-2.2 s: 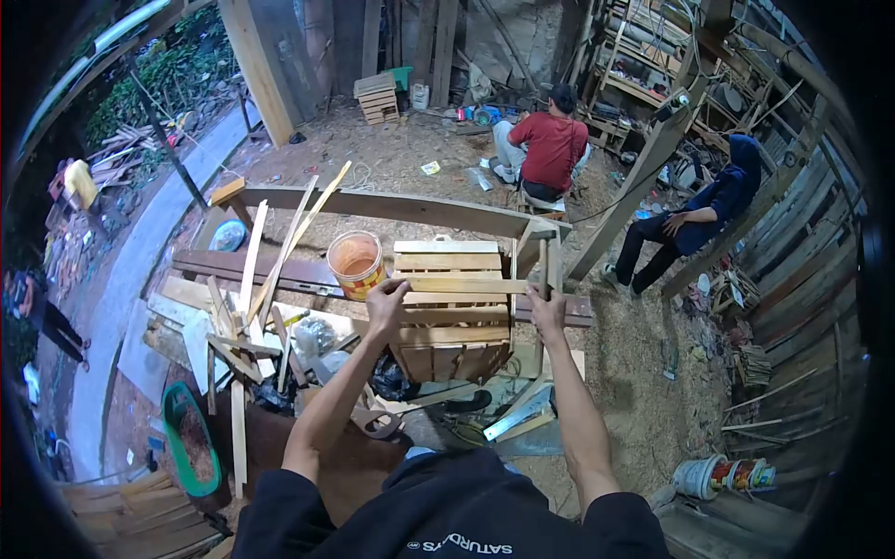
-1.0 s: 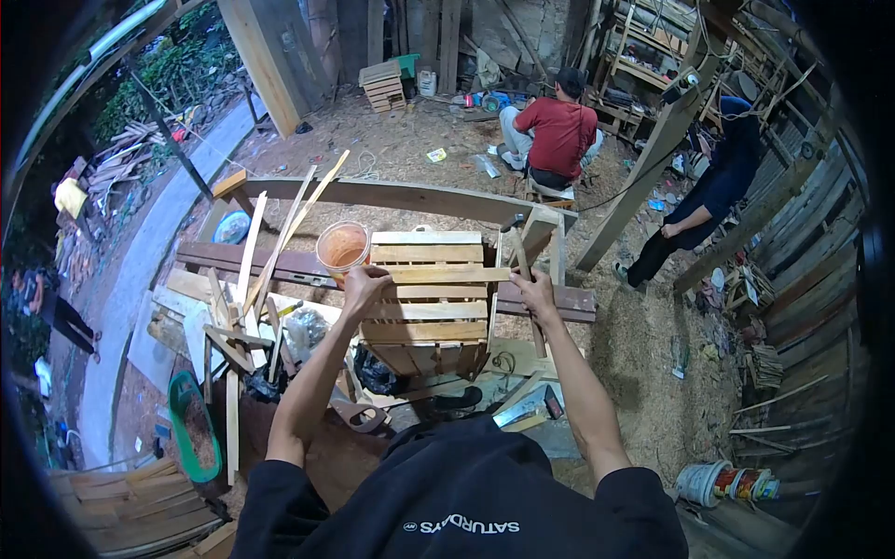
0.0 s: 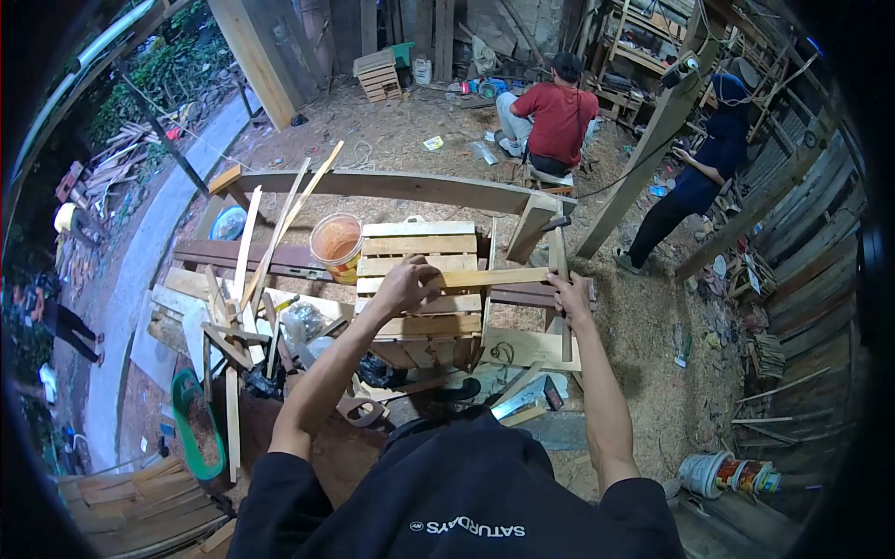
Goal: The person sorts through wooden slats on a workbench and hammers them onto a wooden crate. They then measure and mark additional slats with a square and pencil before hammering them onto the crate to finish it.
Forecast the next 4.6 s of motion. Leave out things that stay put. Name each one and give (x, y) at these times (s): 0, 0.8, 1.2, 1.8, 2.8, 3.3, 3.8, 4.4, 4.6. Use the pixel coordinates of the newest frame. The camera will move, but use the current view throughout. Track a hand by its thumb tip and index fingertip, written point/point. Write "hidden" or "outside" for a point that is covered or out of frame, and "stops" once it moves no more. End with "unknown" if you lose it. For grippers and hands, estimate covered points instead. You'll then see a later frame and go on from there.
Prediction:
light wooden slat: (489, 277) (518, 275) (530, 273) (498, 277) (479, 280) (468, 279) (489, 280) stops
wooden-handled hammer: (564, 271) (586, 277) (595, 273) (570, 272) (477, 266) (460, 260) (559, 269) stops
left hand: (436, 291)/(436, 275) (473, 288)/(470, 271) (474, 285)/(475, 271) (443, 286)/(442, 274) (430, 287)/(433, 278) stops
right hand: (548, 275)/(553, 277) (572, 272)/(575, 271) (582, 270)/(586, 268) (554, 276)/(559, 274) (480, 289)/(486, 270) (464, 289)/(472, 266) (548, 282)/(557, 282) stops

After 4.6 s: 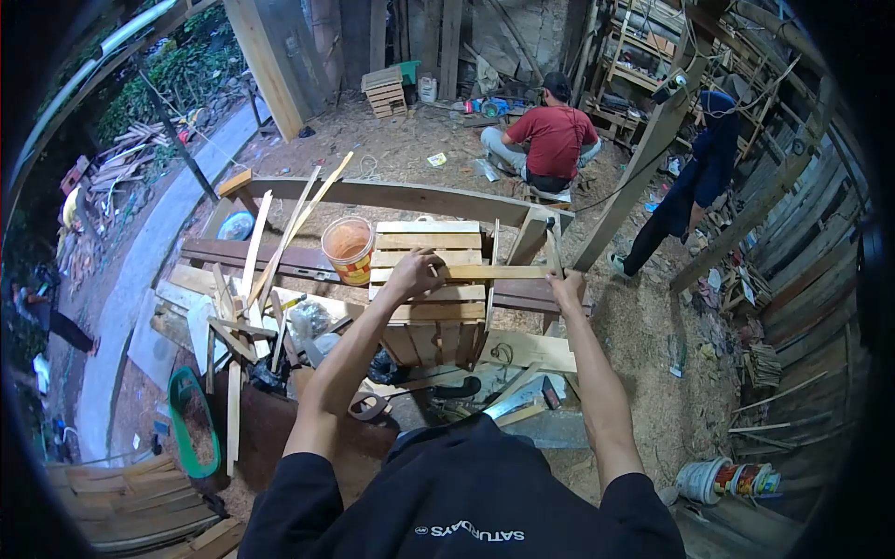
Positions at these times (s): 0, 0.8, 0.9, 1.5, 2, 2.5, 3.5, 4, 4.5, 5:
left hand: (442, 281)/(441, 267) (436, 283)/(439, 267) (435, 284)/(437, 267) (432, 282)/(432, 266) (430, 284)/(430, 267) (426, 280)/(424, 265) (420, 281)/(421, 264) (422, 282)/(422, 268) (424, 280)/(426, 265) (423, 281)/(426, 262)

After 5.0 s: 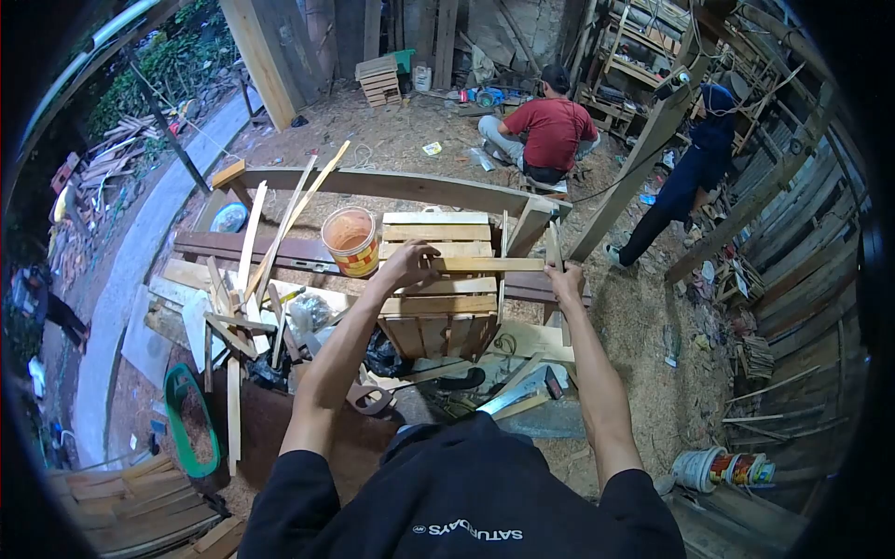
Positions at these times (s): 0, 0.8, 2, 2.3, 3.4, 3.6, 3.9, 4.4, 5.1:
wooden-handled hammer: (558, 252) (557, 253) (563, 257) (568, 260) (540, 429) (544, 427) (543, 427) (557, 423) (557, 423)
left hand: (434, 274)/(437, 254) (433, 274)/(434, 262) (434, 276)/(436, 243) (431, 269)/(426, 236) (532, 413)/(526, 413) (532, 415)/(523, 412) (528, 417)/(522, 412) (462, 479)/(458, 476) (320, 516)/(323, 515)
right hand: (546, 268)/(550, 266) (547, 266)/(549, 267) (552, 265)/(556, 268) (557, 267)/(561, 270) (569, 437)/(568, 423) (576, 424)/(570, 418) (573, 423)/(568, 418) (564, 465)/(565, 466) (421, 457)/(422, 451)

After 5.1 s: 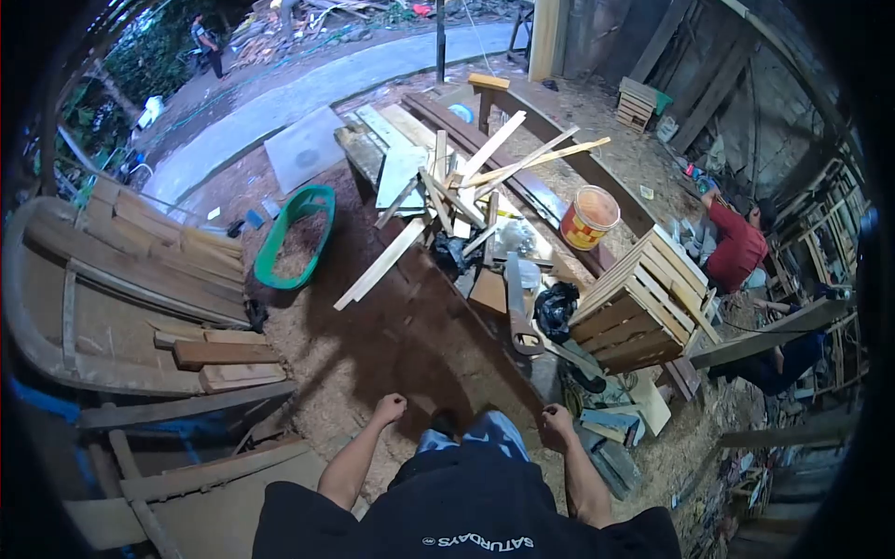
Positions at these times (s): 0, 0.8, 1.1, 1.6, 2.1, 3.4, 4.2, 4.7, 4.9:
black plastic bag: (557, 309) (557, 309) (557, 309) (562, 303) (568, 291) (564, 296) (561, 304) (554, 308) (554, 308)
left hand: (404, 401)/(405, 402) (489, 286)/(490, 285) (549, 291)/(551, 291) (561, 303)/(561, 305) (564, 294)/(564, 296) (551, 292)/(555, 294) (559, 300)/(561, 302) (566, 289)/(566, 289) (574, 291)/(574, 289)
right hand: (544, 412)/(544, 408) (528, 339)/(527, 352) (550, 321)/(552, 321) (557, 312)/(558, 314) (567, 300)/(567, 301) (560, 309)/(562, 311) (562, 307)/(562, 310) (570, 295)/(571, 295) (574, 295)/(577, 296)

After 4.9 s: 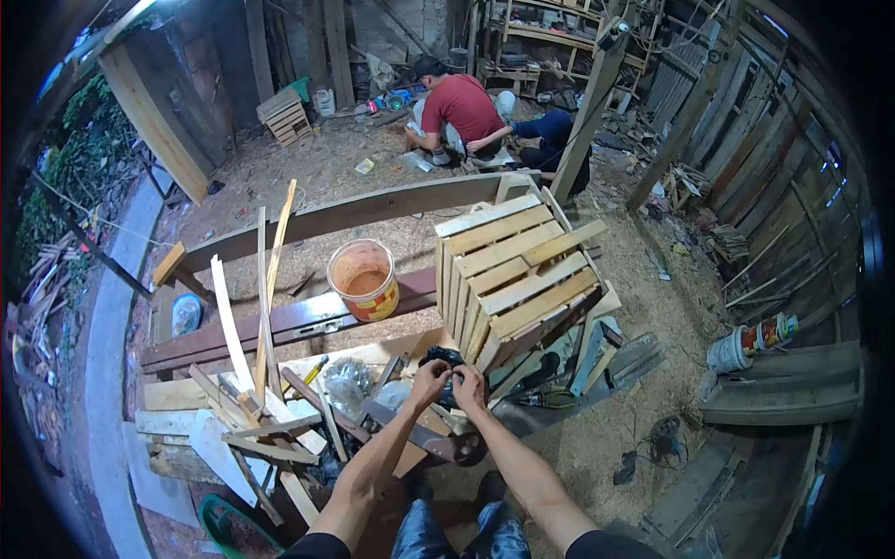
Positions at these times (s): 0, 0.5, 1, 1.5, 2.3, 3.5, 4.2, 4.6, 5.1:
wooden-handled hammer: hidden hidden (596, 407) (626, 372) (650, 357) (599, 252) stops
left hand: (450, 371)/(447, 368) (502, 431)/(496, 429) (578, 421)/(573, 415) (613, 378)/(609, 378) (645, 350)/(637, 350) (577, 229)/(571, 225) (567, 218)/(562, 218) (577, 234)/(571, 230) (580, 236)/(576, 231)
right hand: (456, 375)/(457, 371) (513, 428)/(512, 424) (618, 410)/(614, 409) (643, 365)/(637, 362) (656, 369)/(653, 366) (604, 256)/(600, 252) stops

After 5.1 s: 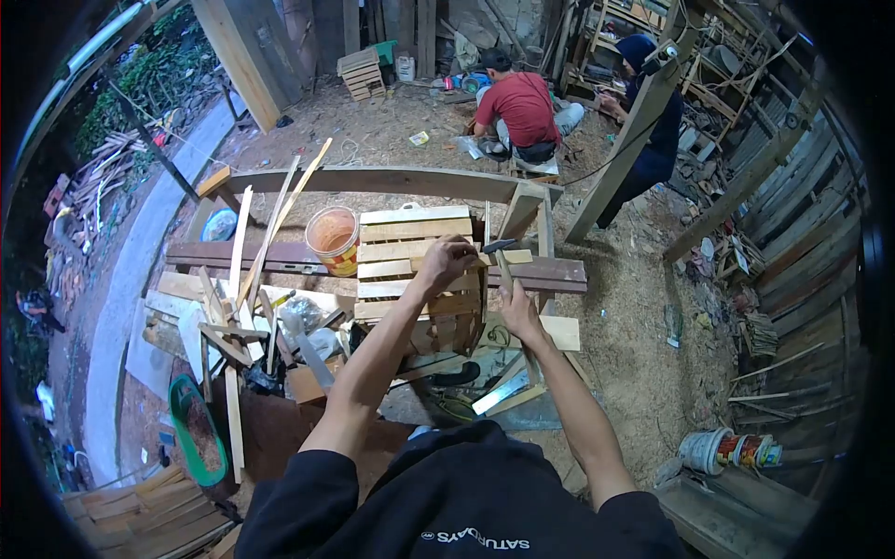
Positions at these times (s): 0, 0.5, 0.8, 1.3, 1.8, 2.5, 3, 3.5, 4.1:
light wooden slat: (475, 260) (474, 259) (457, 258) (458, 256) (485, 257) (496, 253) (494, 256) (492, 253) (483, 248)
wooden-handled hammer: (508, 282) (546, 263) (539, 262) (536, 258) (562, 263) (570, 255) (565, 256) (565, 254) (554, 271)
left hand: (474, 258)/(475, 252) (472, 256)/(472, 251) (395, 253)/(395, 249) (399, 252)/(399, 254) (430, 253)/(428, 252) (441, 248)/(440, 244) (446, 255)/(445, 250) (443, 247)/(441, 245) (432, 219)/(431, 217)
right hand: (504, 286)/(511, 285) (526, 249)/(534, 261) (517, 252)/(526, 257) (517, 251)/(528, 252) (540, 258)/(549, 260) (546, 251)/(561, 253) (546, 256)/(561, 255) (543, 254)/(556, 255) (531, 275)/(539, 272)

